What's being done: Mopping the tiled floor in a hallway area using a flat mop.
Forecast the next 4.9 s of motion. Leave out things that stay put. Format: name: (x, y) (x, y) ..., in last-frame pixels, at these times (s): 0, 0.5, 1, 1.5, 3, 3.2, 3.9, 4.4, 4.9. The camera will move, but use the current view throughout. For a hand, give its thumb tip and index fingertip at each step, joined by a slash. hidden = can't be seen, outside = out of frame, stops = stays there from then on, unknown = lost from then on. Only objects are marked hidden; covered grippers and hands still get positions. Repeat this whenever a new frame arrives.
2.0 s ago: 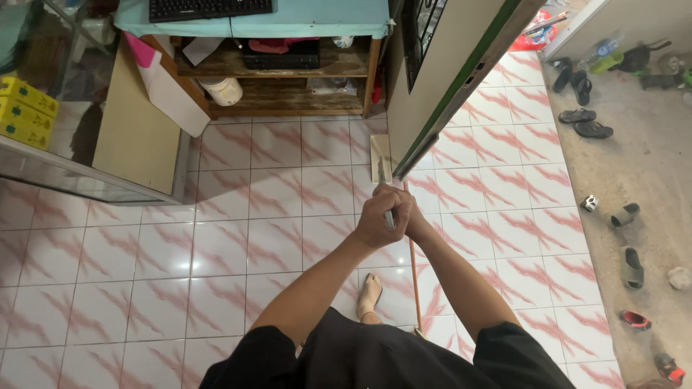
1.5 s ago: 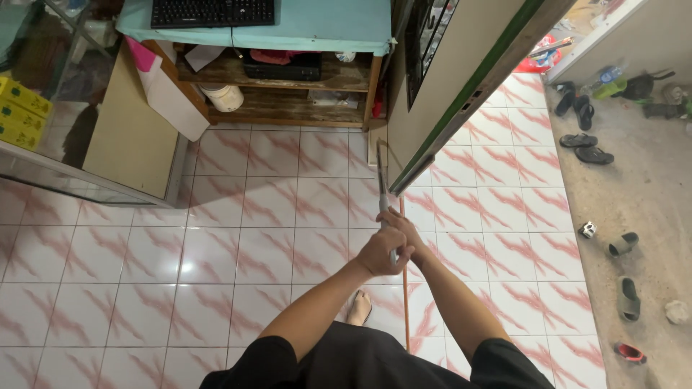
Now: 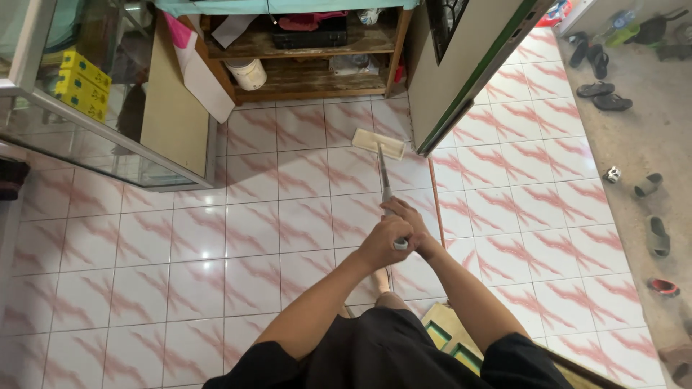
flat mop with cream head and grey handle: (384, 175) (387, 123) (352, 208) (314, 243) (343, 129) (341, 154) (341, 273) (370, 208) (381, 212)
left hand: (422, 239)/(406, 241) (424, 162)/(408, 168) (399, 270)/(378, 274) (367, 313)/(345, 315) (350, 190)/(348, 159) (355, 205)/(362, 179) (375, 318)/(366, 299) (385, 255)/(381, 226) (395, 259)/(398, 237)
right hand: (383, 218)/(382, 203) (390, 161)/(384, 149) (362, 251)/(355, 238) (334, 288)/(328, 275) (345, 192)/(353, 179) (337, 228)/(348, 213) (335, 365)/(351, 388) (356, 284)/(365, 296) (380, 285)/(384, 298)

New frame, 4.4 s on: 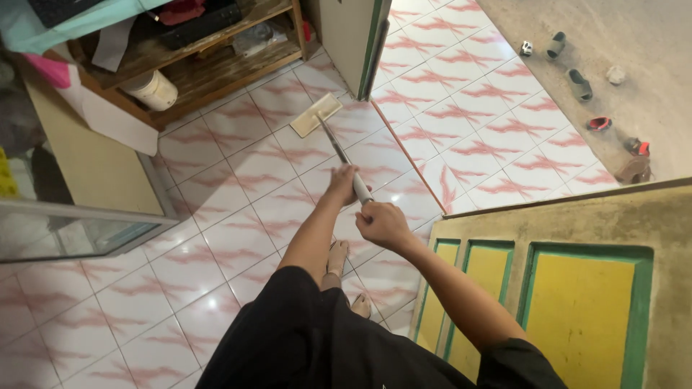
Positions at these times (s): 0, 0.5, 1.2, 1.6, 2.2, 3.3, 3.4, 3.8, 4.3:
flat mop with cream head and grey handle: (337, 148) (349, 146) (377, 174) (377, 160) (372, 181) (294, 133) (286, 115) (267, 75) (266, 140)
left hand: (370, 188)/(355, 165) (381, 187)/(374, 167) (396, 212)/(396, 190) (395, 195)/(398, 177) (386, 215)/(390, 198) (324, 177)/(326, 158) (315, 165)/(317, 143) (303, 121)/(300, 99) (308, 173)/(309, 162)
right hand: (358, 215)/(371, 222) (379, 203)/(388, 213) (401, 237)/(408, 247) (400, 219)/(409, 228) (387, 251)/(401, 257) (325, 198)/(338, 202) (315, 182)/(328, 186) (295, 124)/(306, 130) (304, 186)/(322, 194)

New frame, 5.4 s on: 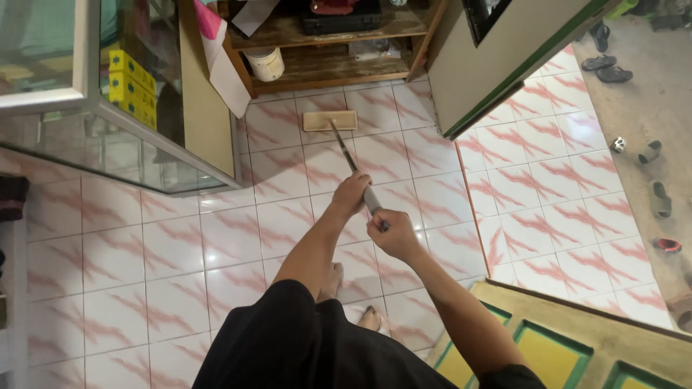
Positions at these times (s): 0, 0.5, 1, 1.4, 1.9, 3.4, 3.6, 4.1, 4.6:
flat mop with cream head and grey handle: (346, 153) (328, 117) (321, 224) (308, 267) (280, 174) (210, 274) (210, 251) (195, 162) (187, 153)
left hand: (367, 191)/(370, 185) (343, 162)/(346, 144) (347, 260)/(351, 248) (336, 299)/(339, 289) (307, 211)/(312, 201) (252, 311)/(256, 299) (249, 284)/(256, 273) (230, 211)/(233, 193) (228, 206)/(228, 188)
right hand: (369, 223)/(381, 229) (337, 179)/(345, 183) (345, 309)/(362, 318) (328, 372)/(346, 378) (291, 251)/(304, 255) (202, 385)/outside (204, 349)/(218, 356) (175, 246)/(187, 249) (171, 231)/(181, 237)

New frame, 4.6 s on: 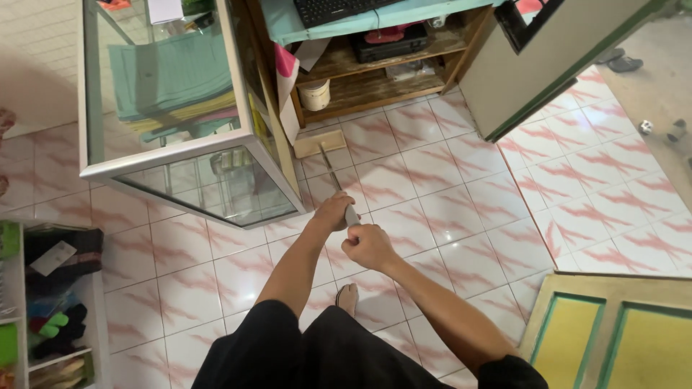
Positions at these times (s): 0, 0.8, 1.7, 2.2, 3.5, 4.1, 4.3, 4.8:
flat mop with cream head and grey handle: (332, 173) (376, 299) (392, 287) (396, 294) (455, 229) (511, 272) (488, 234) (466, 156)
left hand: (359, 219)/(353, 203) (400, 335)/(394, 317) (411, 325)/(407, 306) (410, 323)/(412, 306) (458, 264)/(463, 249) (535, 311)/(519, 289) (511, 275)/(496, 260) (489, 185)/(474, 170)
right hand: (347, 243)/(357, 247) outside outside outside (496, 316)/(503, 320) (569, 359)/(581, 364) (537, 321)/(549, 326) (504, 201)/(515, 205)

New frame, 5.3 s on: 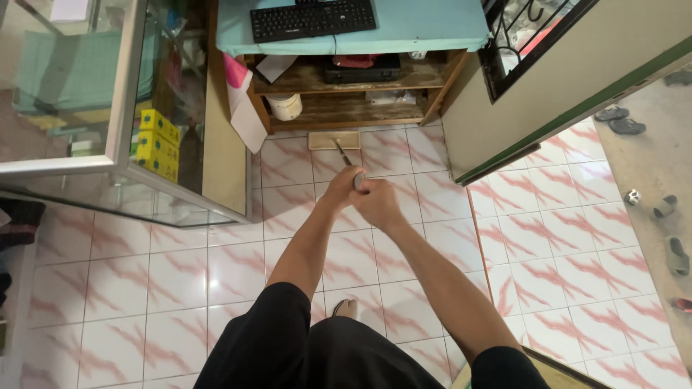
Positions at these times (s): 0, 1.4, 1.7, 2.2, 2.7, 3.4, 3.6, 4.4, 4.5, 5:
flat mop with cream head and grey handle: (345, 157) (466, 314) (451, 253) (426, 165) (462, 209) (501, 292) (489, 259) (465, 150) (469, 156) (537, 268)
left hand: (367, 185)/(364, 171) (479, 348)/(480, 327) (460, 294)/(461, 275) (434, 210)/(429, 192) (472, 251)/(472, 235) (509, 332)/(510, 316) (495, 302)/(495, 285) (468, 197)/(470, 183) (473, 205)/(477, 189) (551, 303)/(550, 288)
right hand: (356, 193)/(363, 200) outside (489, 344)/(503, 348) (444, 235)/(450, 240) (503, 280)/(514, 286) outside (539, 362)/(553, 368) (497, 220)/(506, 224) (506, 227)/(516, 230) (608, 349)/(626, 355)

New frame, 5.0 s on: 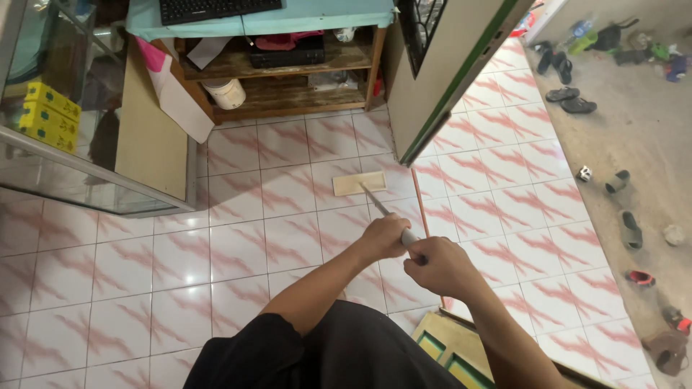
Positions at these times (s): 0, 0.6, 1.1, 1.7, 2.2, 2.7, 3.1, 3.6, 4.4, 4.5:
flat mop with cream head and grey handle: (377, 203) (390, 205) (383, 135) (370, 146) (339, 249) (328, 261) (326, 239) (330, 230) (326, 248) (312, 262)
left hand: (407, 242)/(408, 229) (419, 249)/(415, 234) (401, 184)/(404, 171) (382, 197)/(388, 182) (354, 298)/(359, 280) (330, 306)/(341, 297) (313, 286)/(325, 281) (322, 266)/(333, 264) (311, 283)/(319, 284) (291, 306)/(304, 300)
right hand: (411, 263)/(426, 267) (420, 285)/(433, 287) (401, 203)/(413, 202) (377, 211)/(388, 213) (323, 341)/(335, 346) (289, 342)/(292, 355) (264, 307)/(266, 322) (276, 272)/(277, 285) (263, 296)/(262, 311) (248, 315)/(248, 331)

